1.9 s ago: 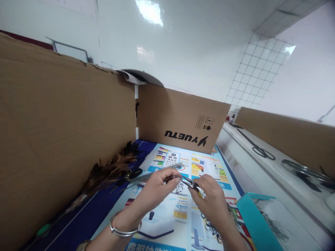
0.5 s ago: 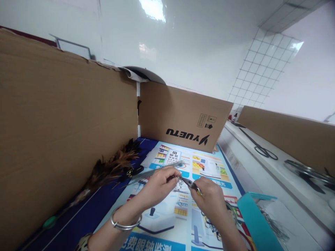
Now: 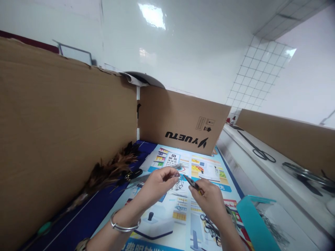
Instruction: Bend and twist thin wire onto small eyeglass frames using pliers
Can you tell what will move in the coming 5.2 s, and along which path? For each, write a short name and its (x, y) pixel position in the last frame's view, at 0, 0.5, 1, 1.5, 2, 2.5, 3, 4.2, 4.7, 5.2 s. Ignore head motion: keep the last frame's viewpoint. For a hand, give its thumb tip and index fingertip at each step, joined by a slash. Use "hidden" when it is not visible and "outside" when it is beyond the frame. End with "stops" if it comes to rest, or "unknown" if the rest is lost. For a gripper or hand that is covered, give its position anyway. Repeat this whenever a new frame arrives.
black and yellow needle-nose pliers: (194, 185) (194, 185) (194, 187) (193, 189) (193, 190) (193, 200) (191, 209) (186, 210) stops
small silver wire frame piece: (178, 183) (177, 187) (178, 188) (177, 190) (178, 190) (175, 204) (149, 207) (152, 210) stops
left hand: (177, 179)/(179, 178) (177, 178)/(179, 177) (178, 180)/(180, 180) (179, 181)/(180, 182) (180, 182)/(183, 180) (178, 195)/(178, 198) (150, 199)/(150, 202) (153, 204)/(153, 206) stops
right hand: (193, 187)/(198, 193) (194, 188)/(196, 192) (192, 191)/(195, 195) (192, 192)/(198, 199) (191, 194)/(198, 203) (191, 205)/(197, 210) (191, 212)/(195, 210) (188, 211)/(192, 212) (189, 212)/(192, 214) (188, 215)/(192, 216)

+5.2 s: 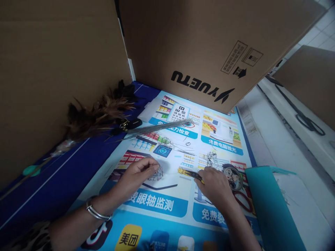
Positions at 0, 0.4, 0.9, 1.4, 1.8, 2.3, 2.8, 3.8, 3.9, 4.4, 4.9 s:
black and yellow needle-nose pliers: (196, 175) (195, 176) (200, 174) (200, 174) (198, 174) (196, 176) (191, 185) (196, 181) (196, 180) (198, 188) (197, 180)
small silver wire frame piece: (157, 173) (157, 174) (157, 174) (157, 176) (158, 176) (163, 182) (175, 193) (167, 183) (167, 183) (175, 195) (178, 185)
left hand: (159, 167)/(158, 169) (159, 168)/(159, 169) (159, 167)/(160, 169) (159, 168)/(159, 171) (160, 169)/(160, 171) (166, 178)/(167, 176) (179, 186)/(177, 186) (171, 175)/(170, 178) (171, 176)/(171, 178) (181, 184)/(183, 177) (183, 174)/(181, 176)
right hand: (197, 178)/(201, 178) (198, 178)/(201, 179) (202, 176)/(205, 177) (204, 175)/(206, 179) (203, 177)/(205, 179) (200, 179)/(200, 180) (198, 189)/(198, 189) (206, 181)/(204, 184) (206, 180)/(204, 184) (193, 197)/(196, 197) (193, 187)/(197, 188)

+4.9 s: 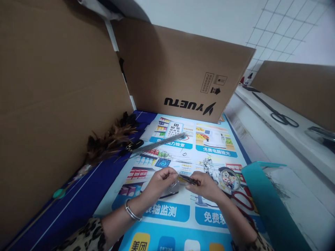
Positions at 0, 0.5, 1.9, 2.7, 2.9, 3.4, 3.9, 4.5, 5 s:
right hand: (188, 186)/(192, 188) (184, 181)/(189, 185) (187, 182)/(192, 187) (187, 182)/(192, 188) stops

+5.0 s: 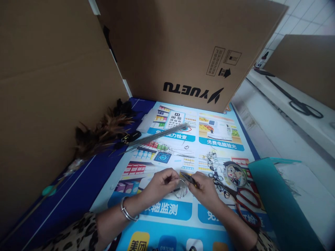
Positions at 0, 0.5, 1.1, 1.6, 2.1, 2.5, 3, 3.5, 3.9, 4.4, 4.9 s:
right hand: (189, 183)/(196, 187) (189, 183)/(196, 187) (189, 184)/(195, 188) (189, 183)/(195, 188) (189, 184)/(194, 189) (188, 183)/(193, 188) (189, 183)/(190, 185) (191, 182)/(191, 181) (191, 184)/(192, 184) stops

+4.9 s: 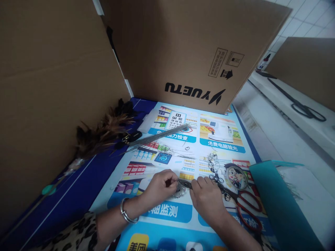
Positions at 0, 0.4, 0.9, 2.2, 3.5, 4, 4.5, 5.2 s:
right hand: (193, 188)/(193, 186) (193, 188)/(193, 188) (189, 187)/(196, 192) (190, 188)/(191, 189) stops

